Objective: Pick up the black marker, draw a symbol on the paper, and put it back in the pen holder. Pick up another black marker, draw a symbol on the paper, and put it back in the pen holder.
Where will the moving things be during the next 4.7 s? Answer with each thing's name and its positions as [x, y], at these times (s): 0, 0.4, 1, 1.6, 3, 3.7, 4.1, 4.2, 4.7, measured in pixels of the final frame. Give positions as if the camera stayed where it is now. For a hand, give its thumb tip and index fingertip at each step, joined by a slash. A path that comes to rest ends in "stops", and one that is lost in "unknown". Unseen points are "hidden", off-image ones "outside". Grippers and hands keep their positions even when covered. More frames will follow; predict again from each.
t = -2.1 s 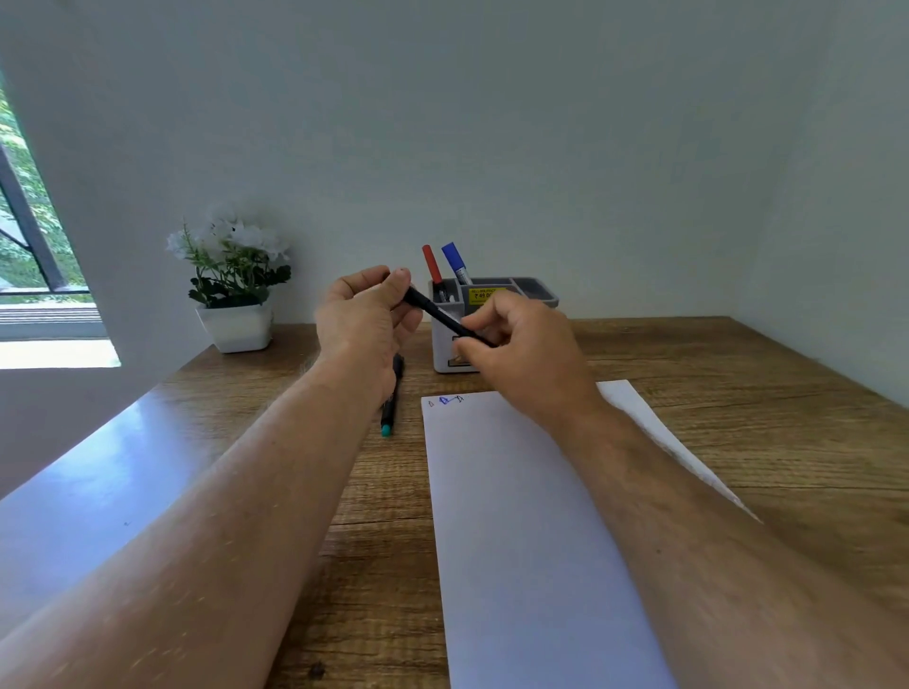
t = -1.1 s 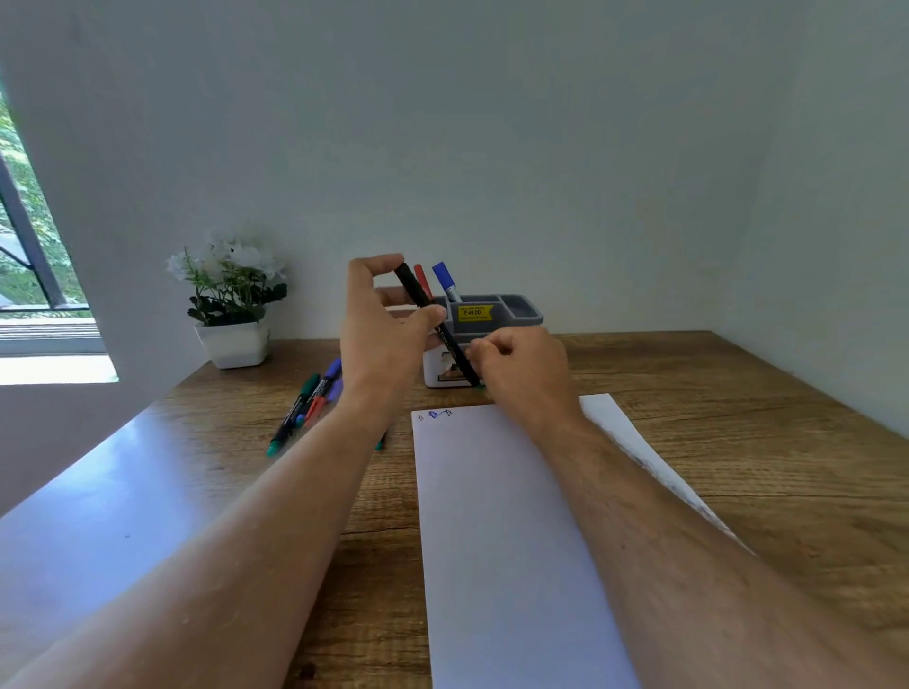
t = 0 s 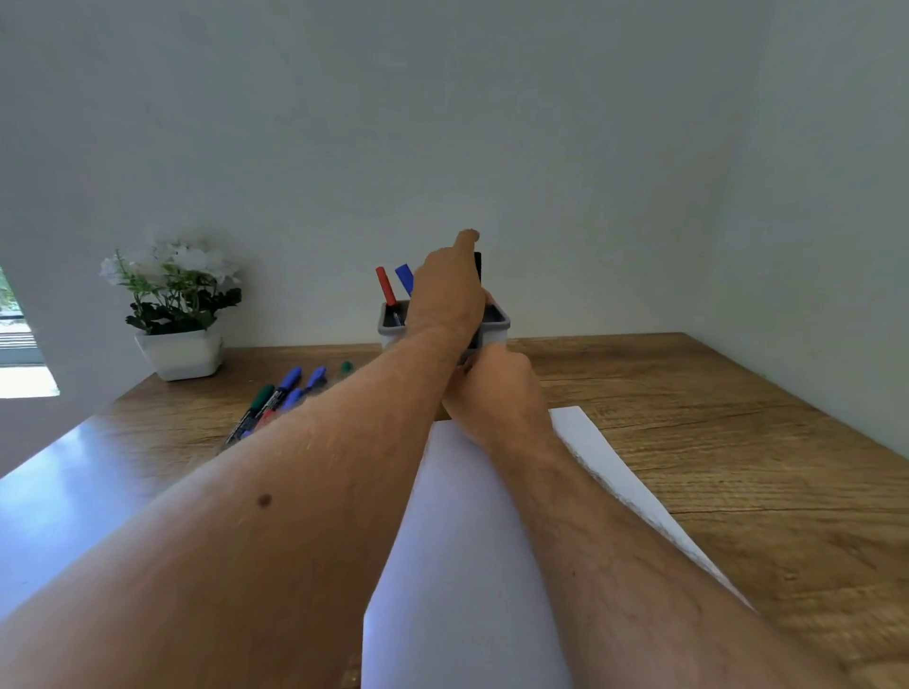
black marker: [304, 457] [304, 457] [304, 457] hidden [405, 307] [399, 305] [421, 294] [424, 294] [432, 313]
left hand: [478, 289]/[469, 233] [456, 262]/[447, 250] [367, 386]/[342, 370] [354, 384]/[336, 368] [413, 261]/[424, 294] [384, 254]/[394, 275] [384, 273]/[385, 264] [386, 281]/[385, 262] [386, 333]/[407, 336]
right hand: [457, 367]/[466, 383] [445, 374]/[452, 378] [432, 382]/[436, 401] [430, 382]/[433, 402] [425, 314]/[412, 324] [419, 313]/[424, 360] [449, 320]/[434, 345] [454, 317]/[432, 342] [469, 317]/[457, 305]

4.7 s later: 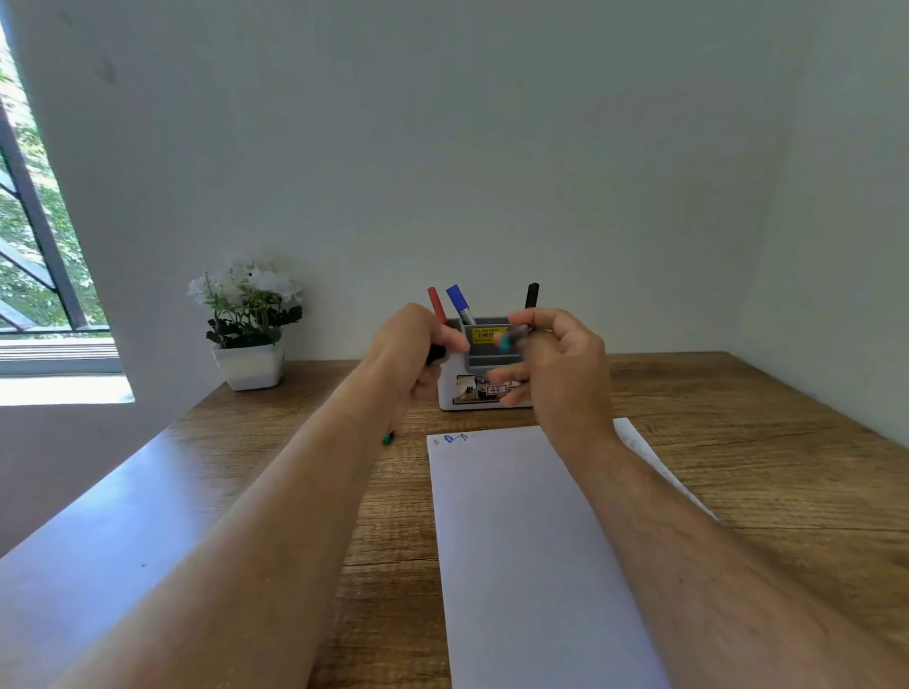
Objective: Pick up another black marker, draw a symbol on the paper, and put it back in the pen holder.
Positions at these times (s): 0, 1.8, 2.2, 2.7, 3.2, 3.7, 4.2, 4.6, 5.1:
black marker: [514, 337] [524, 386] [525, 386] [547, 367] [545, 350] [519, 348] [491, 342] [467, 355] [468, 352]
left hand: [448, 351]/[467, 354] [469, 446]/[455, 425] [469, 445]/[456, 423] [460, 346]/[470, 360] [410, 356]/[426, 335] [430, 349]/[442, 333] [440, 318]/[437, 324] [416, 312]/[405, 310] [422, 317]/[412, 312]
right hand: [524, 337]/[513, 326] [482, 402]/[497, 415] [487, 404]/[503, 418] [498, 374]/[514, 389] [494, 341]/[500, 344] [484, 347]/[485, 341] [512, 335]/[496, 338] [475, 366]/[476, 351] [484, 357]/[480, 353]

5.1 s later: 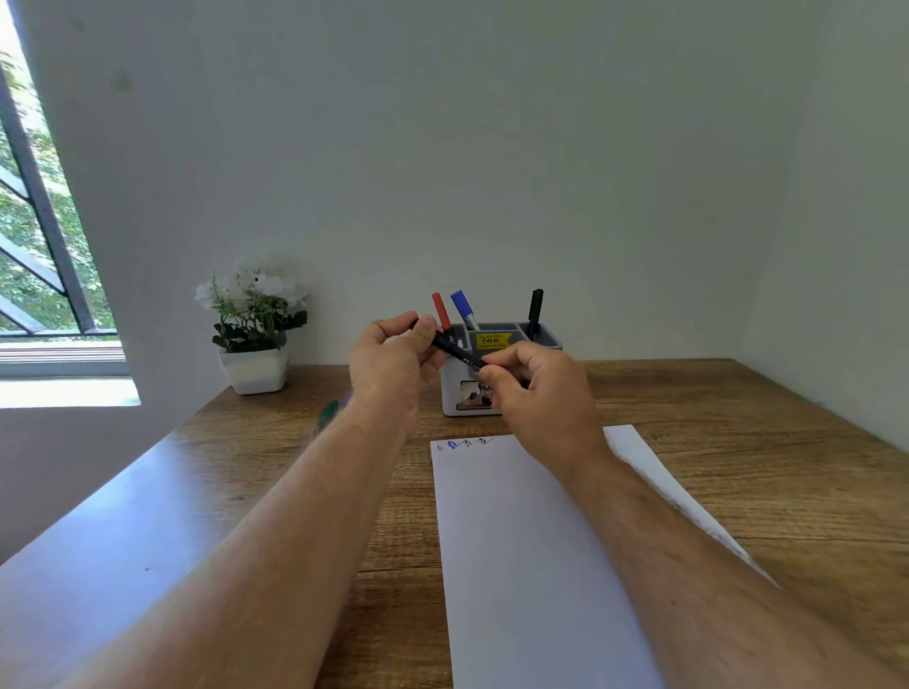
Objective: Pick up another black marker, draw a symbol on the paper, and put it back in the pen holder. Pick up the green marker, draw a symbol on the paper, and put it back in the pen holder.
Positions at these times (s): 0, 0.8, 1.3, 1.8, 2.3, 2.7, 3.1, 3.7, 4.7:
black marker: [472, 359] [489, 260] [532, 294] [524, 317] stops
green-capped marker: hidden hidden [404, 410] [404, 410] [404, 410] [407, 400] [410, 391] [457, 321] [486, 340]
left hand: [426, 324]/[416, 318] [491, 251]/[457, 208] [535, 287]/[532, 250] [503, 295]/[492, 283] [403, 388]/[380, 379] [406, 404]/[379, 391] [412, 410]/[387, 397] [478, 339]/[464, 358] [467, 317]/[467, 313]
right hand: [488, 364]/[484, 360] [555, 351]/[540, 380] [539, 355]/[527, 378] [532, 357]/[524, 382] [515, 367]/[513, 402] [508, 368]/[506, 402] [508, 367]/[508, 402] [497, 336]/[478, 337] [484, 336]/[485, 337]

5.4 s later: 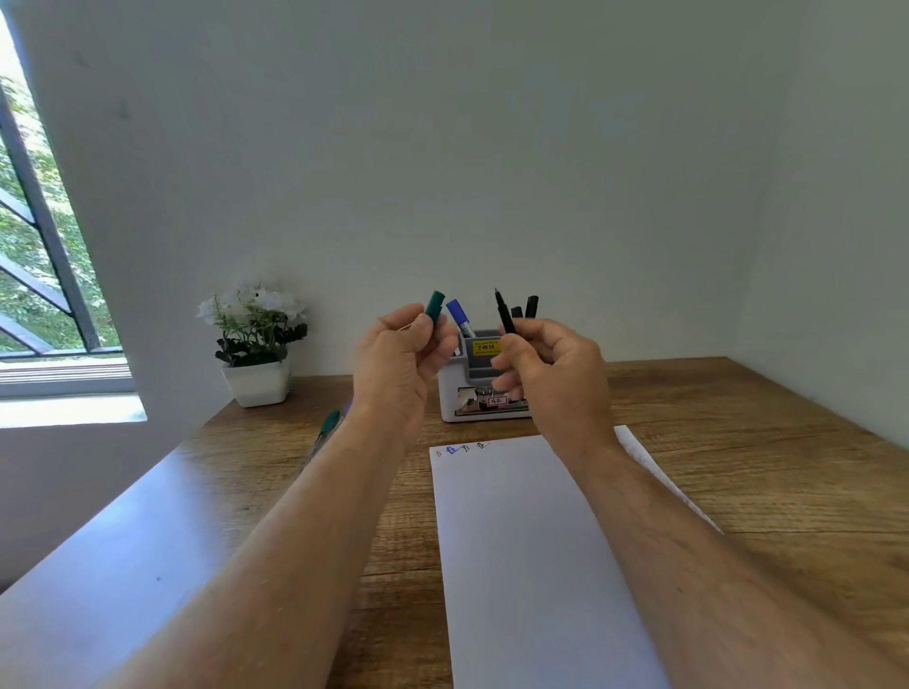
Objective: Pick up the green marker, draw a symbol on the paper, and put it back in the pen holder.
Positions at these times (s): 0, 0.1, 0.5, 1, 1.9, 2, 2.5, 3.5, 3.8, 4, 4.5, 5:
green-capped marker: [510, 330] [517, 341] [498, 378] [540, 393] [533, 393] [537, 392] [537, 390] [555, 367] [545, 365] [538, 364] [515, 363] [469, 375]
left hand: [425, 325]/[429, 308] [423, 348]/[450, 327] [472, 412]/[465, 418] [477, 452]/[475, 435] [476, 450]/[473, 433] [477, 451]/[475, 432] [476, 450]/[473, 433] [440, 362]/[474, 372] [424, 354]/[453, 352] [429, 356]/[460, 356] [443, 350]/[438, 344] [420, 332]/[408, 333]
right hand: [510, 335]/[507, 320] [515, 339]/[515, 316] [502, 375]/[499, 357] [499, 410]/[505, 419] [495, 411]/[506, 422] [496, 410]/[511, 422] [496, 410]/[510, 424] [503, 373]/[512, 378] [509, 355]/[499, 357] [506, 355]/[495, 356] [488, 355]/[493, 356] [477, 386]/[485, 379]

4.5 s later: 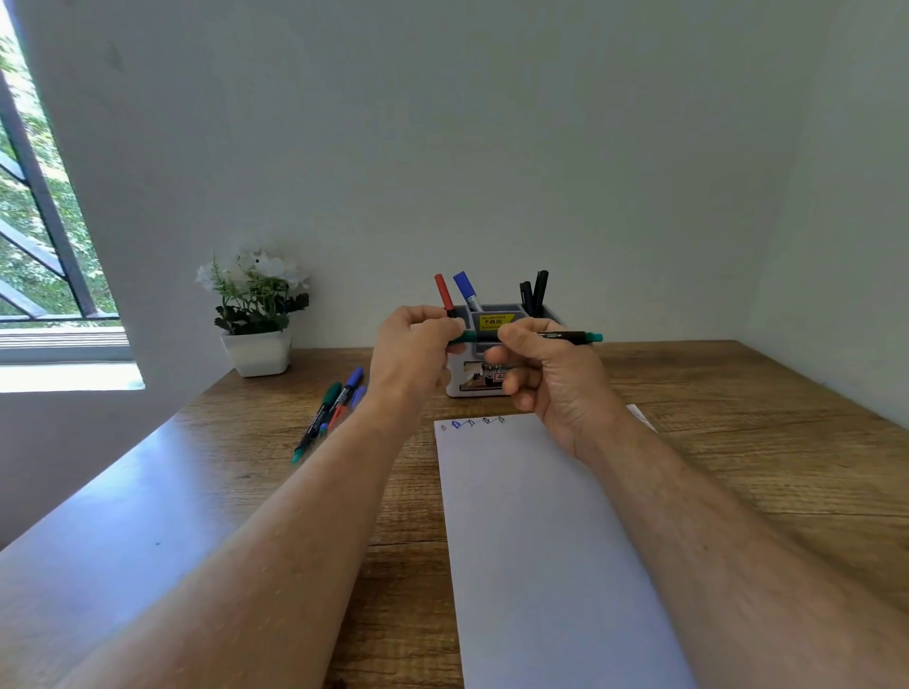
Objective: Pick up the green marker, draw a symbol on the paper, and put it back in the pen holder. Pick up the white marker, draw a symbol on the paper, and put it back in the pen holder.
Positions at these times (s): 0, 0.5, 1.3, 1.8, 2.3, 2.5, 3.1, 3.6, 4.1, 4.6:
green-capped marker: [525, 337] [477, 349] [468, 341] [466, 310] [436, 286] [445, 291] [451, 302] stops
white marker with black cap: [377, 401] [377, 401] [377, 401] [377, 401] [377, 401] [377, 401] [377, 401] [377, 401] [411, 406] [471, 319]
left hand: [450, 323]/[445, 316] [427, 304]/[414, 305] [428, 301]/[421, 298] [448, 290]/[419, 258] [429, 268]/[416, 237] [439, 276]/[435, 243] [412, 343]/[372, 331] [403, 397]/[377, 379] [418, 380]/[397, 384] [458, 311]/[484, 312]
right hand: [498, 328]/[502, 330] [485, 360]/[493, 353] [479, 341]/[484, 358] [497, 323]/[504, 328] [497, 328]/[512, 333] [494, 330]/[509, 338] [488, 332]/[501, 360] [494, 329]/[508, 347] [494, 330]/[510, 343] [483, 330]/[481, 324]

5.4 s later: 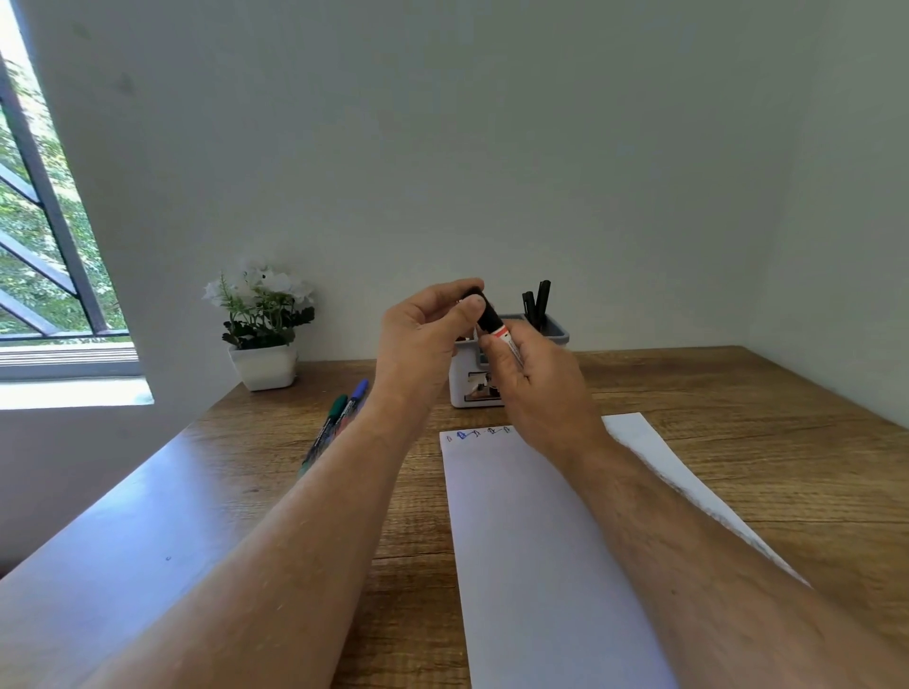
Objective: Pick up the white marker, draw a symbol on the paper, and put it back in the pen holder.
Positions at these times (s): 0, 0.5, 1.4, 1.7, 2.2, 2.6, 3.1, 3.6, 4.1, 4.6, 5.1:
white marker with black cap: [501, 335] [503, 333] [537, 321] [567, 332] [559, 377] [555, 380] [555, 381] [554, 382] [560, 376] [560, 345] [521, 348]
left hand: [475, 304]/[481, 288] [472, 291]/[482, 298] [451, 352]/[474, 356] [495, 415]/[499, 404] [504, 442]/[504, 424] [501, 441]/[500, 425] [502, 441]/[501, 424] [501, 442]/[500, 425] [502, 439]/[504, 425] [441, 343]/[478, 328] [440, 334]/[469, 323]
right hand: [490, 330]/[483, 330] [489, 321]/[489, 344] [546, 316]/[533, 292] [534, 315]/[536, 322] [523, 394]/[530, 396] [519, 402]/[533, 401] [520, 401]/[538, 399] [520, 402]/[539, 399] [525, 389]/[548, 393] [517, 339]/[524, 347] [530, 333]/[514, 339]

